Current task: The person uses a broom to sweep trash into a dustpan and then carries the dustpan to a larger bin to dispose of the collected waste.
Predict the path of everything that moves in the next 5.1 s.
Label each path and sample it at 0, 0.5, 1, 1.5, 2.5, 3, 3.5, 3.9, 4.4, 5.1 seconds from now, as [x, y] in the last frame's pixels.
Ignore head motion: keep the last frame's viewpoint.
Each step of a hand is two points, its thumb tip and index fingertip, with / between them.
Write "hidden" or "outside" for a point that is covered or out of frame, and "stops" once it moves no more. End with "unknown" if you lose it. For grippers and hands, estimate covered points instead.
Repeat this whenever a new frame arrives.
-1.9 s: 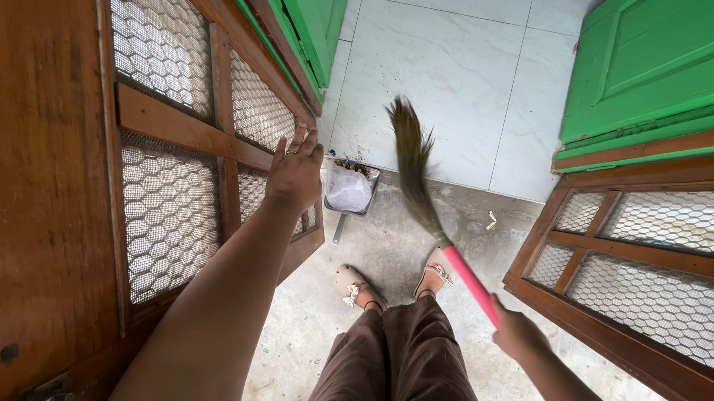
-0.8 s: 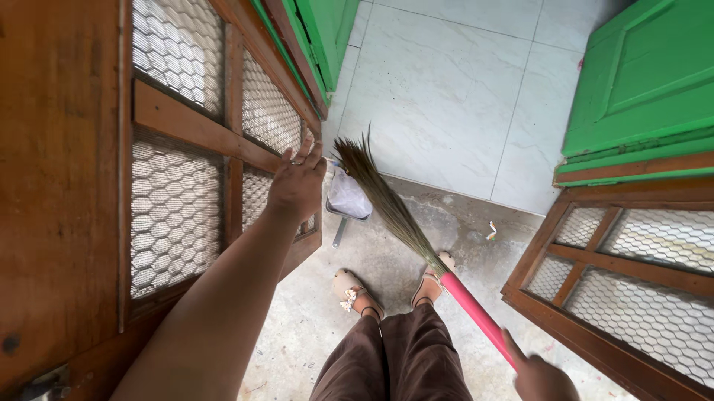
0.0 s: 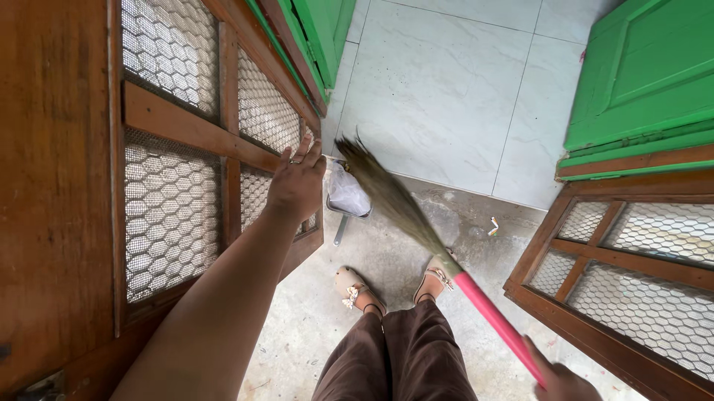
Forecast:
grass broom with pink handle: [452, 267] [464, 267] [424, 270] [483, 288] [441, 213] [447, 176] [491, 129] [510, 127] [510, 133] [416, 126]
left hand: [312, 182]/[321, 157] [316, 181]/[323, 160] [319, 184]/[326, 159] [317, 184]/[321, 161] [323, 192]/[332, 168] [325, 191]/[333, 165] [385, 138]/[386, 115] [439, 100]/[444, 73] [422, 107]/[424, 84] [366, 202]/[357, 179]
right hand: [536, 380]/[527, 330] [529, 381]/[528, 332] [497, 373]/[488, 324] outside/[554, 354] [508, 324]/[510, 276] [550, 213]/[527, 182] [632, 106]/[619, 97] [657, 102]/[644, 97] [649, 110]/[641, 107] [443, 199]/[447, 178]

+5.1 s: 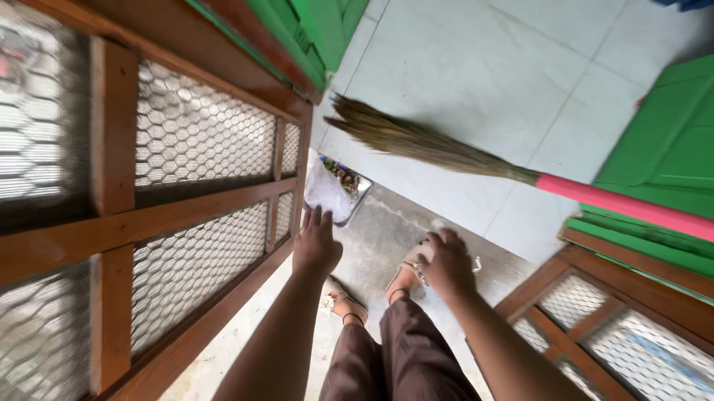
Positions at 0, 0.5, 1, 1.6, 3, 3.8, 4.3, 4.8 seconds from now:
metal dustpan: [337, 192] [337, 192] [337, 192] [334, 196] outside outside outside outside
white plastic bag: [328, 192] [328, 192] [328, 192] [324, 210] outside outside outside outside
pile of colorful wrappers and sweepings: [343, 176] [343, 176] [343, 176] [338, 183] [335, 389] outside outside outside
left hand: [330, 243]/[327, 211] [321, 262]/[310, 242] [322, 218]/[318, 226] [329, 227]/[326, 230] outside outside outside outside
right hand: [419, 257]/[430, 234] [354, 242]/[355, 217] [342, 240]/[340, 218] [340, 251]/[336, 230] outside outside outside outside

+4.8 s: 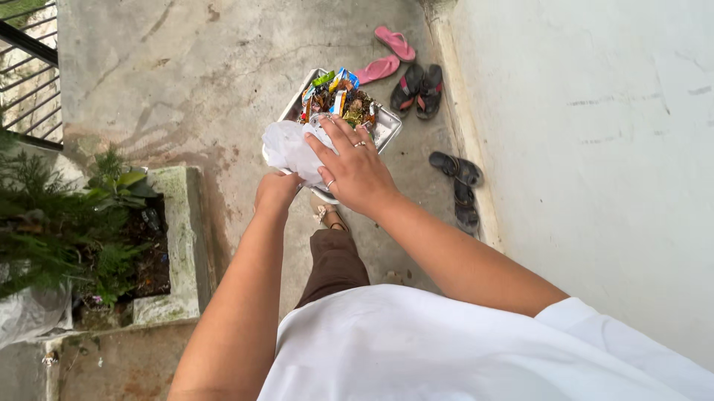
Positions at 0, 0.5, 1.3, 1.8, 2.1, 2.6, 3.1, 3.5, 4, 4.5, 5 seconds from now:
metal dustpan: [335, 131] outside outside outside outside outside outside outside outside outside outside
white plastic bag: [295, 150] outside outside outside outside outside outside outside outside outside outside
pile of colorful wrappers and sweepings: [338, 100] outside outside outside outside outside outside outside outside outside outside
left hand: [301, 178]/[297, 185] [260, 15]/[255, 28] outside outside outside outside outside outside outside outside outside
right hand: [321, 169]/[307, 132] outside outside outside outside outside outside outside outside outside outside

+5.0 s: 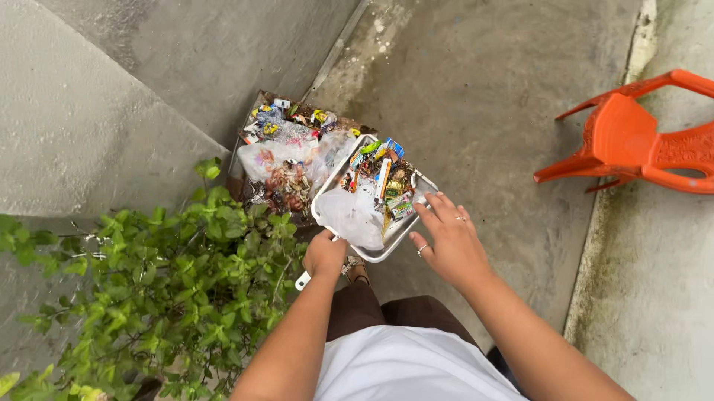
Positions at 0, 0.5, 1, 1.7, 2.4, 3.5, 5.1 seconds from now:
metal dustpan: [374, 198] [302, 196] [291, 192] [261, 156] outside outside hidden
white plastic bag: [350, 216] [292, 205] [252, 155] [234, 127] [234, 127] hidden hidden
pile of colorful wrappers and sweepings: [383, 175] [298, 175] [288, 120] [288, 120] [288, 120] hidden hidden
left hand: [347, 237]/[340, 229] [311, 233]/[300, 249] [298, 203]/[283, 217] [297, 195]/[286, 211] outside outside unknown
right hand: [414, 233]/[419, 199] [341, 172]/[328, 150] [331, 155]/[313, 135] [313, 179]/[284, 172] outside outside outside

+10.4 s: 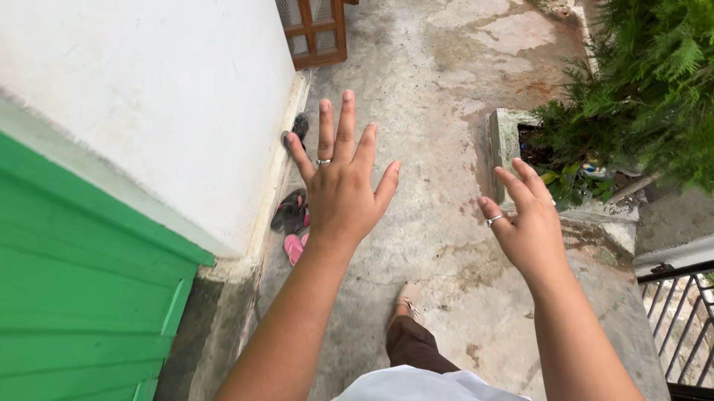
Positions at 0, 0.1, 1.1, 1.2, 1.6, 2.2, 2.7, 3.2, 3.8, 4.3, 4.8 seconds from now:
left hand: [394, 165]/[370, 133] [407, 87]/[385, 59] outside outside outside outside outside outside outside outside outside
right hand: [480, 201]/[496, 170] [489, 125]/[506, 97] outside outside outside outside outside outside outside outside outside

